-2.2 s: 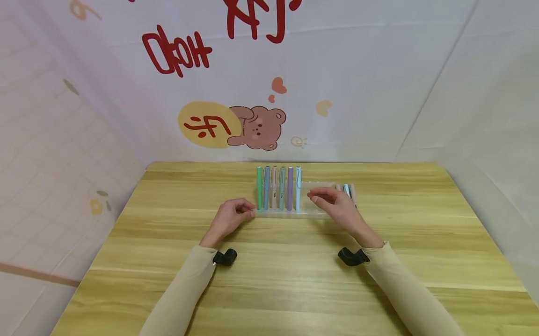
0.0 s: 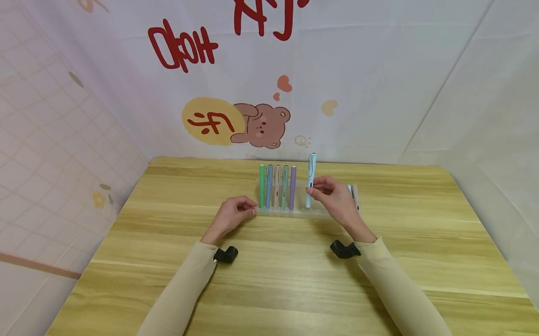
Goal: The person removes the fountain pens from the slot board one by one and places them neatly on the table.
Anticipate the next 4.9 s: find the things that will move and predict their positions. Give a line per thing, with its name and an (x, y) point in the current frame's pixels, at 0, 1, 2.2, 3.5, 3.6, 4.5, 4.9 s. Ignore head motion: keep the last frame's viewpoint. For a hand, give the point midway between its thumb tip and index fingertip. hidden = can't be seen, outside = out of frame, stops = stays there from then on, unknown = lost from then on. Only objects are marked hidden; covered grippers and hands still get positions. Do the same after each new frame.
light blue fountain pen: (311, 181) (328, 178) (359, 182) (373, 189) (373, 191) (371, 201) (369, 204)
right hand: (309, 187) (327, 185) (358, 189) (374, 195) (374, 196) (373, 205) (370, 206)

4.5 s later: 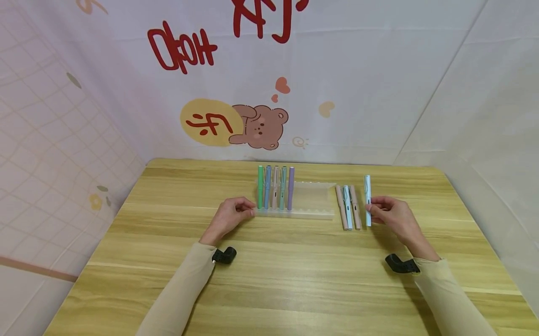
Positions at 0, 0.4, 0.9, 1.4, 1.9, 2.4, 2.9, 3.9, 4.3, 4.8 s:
light blue fountain pen: (368, 201) (366, 204) (365, 206) (365, 207) (364, 207) (364, 207) (363, 207) stops
right hand: (370, 205) (367, 206) (366, 209) (366, 211) (366, 211) (365, 210) (364, 210) (376, 207) (375, 197) (349, 190)

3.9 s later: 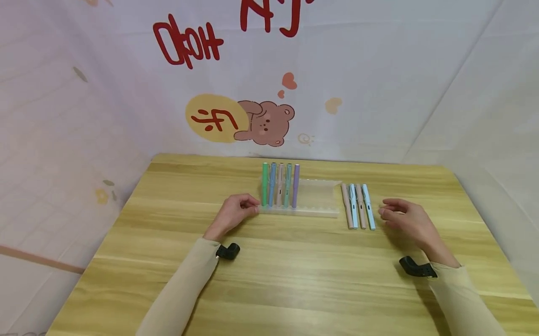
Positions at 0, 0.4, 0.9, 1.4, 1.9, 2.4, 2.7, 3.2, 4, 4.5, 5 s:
right hand: (384, 207) (383, 196) (357, 189) (330, 191) (314, 190) (304, 192) (298, 192) (295, 192) (294, 192) (295, 189) (297, 184)

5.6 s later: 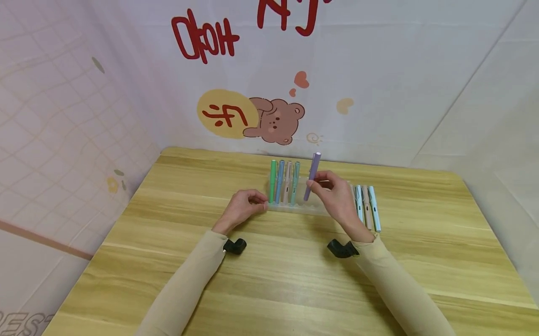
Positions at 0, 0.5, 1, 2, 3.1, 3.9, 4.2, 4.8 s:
purple fountain pen: (312, 176) (322, 177) (333, 179) (357, 185) (385, 192) (392, 198) (394, 201) (389, 206)
right hand: (310, 180) (319, 182) (331, 181) (357, 186) (389, 190) (397, 197) (397, 199) (392, 205)

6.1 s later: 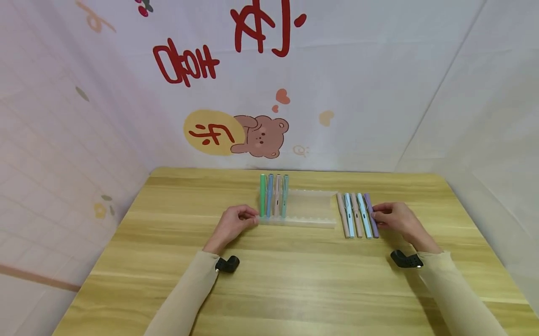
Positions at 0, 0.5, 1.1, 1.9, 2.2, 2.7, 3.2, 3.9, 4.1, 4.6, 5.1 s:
right hand: (374, 214) (375, 213) (378, 214) (370, 205) (355, 201) (325, 205) (308, 205) (293, 201) (290, 201) (285, 201) (285, 202)

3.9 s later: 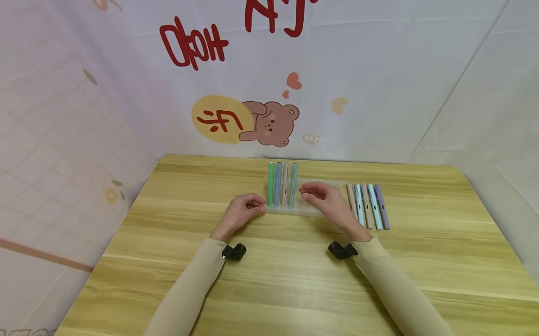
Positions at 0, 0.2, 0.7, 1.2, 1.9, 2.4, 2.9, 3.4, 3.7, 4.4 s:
gray-green fountain pen: (293, 186) (293, 186) (293, 186) (293, 185) (297, 180) (303, 180) (315, 180) (332, 181) (344, 181) (368, 185)
right hand: (302, 191) (299, 192) (294, 192) (293, 192) (297, 185) (303, 185) (316, 186) (333, 187) (345, 188) (369, 192)

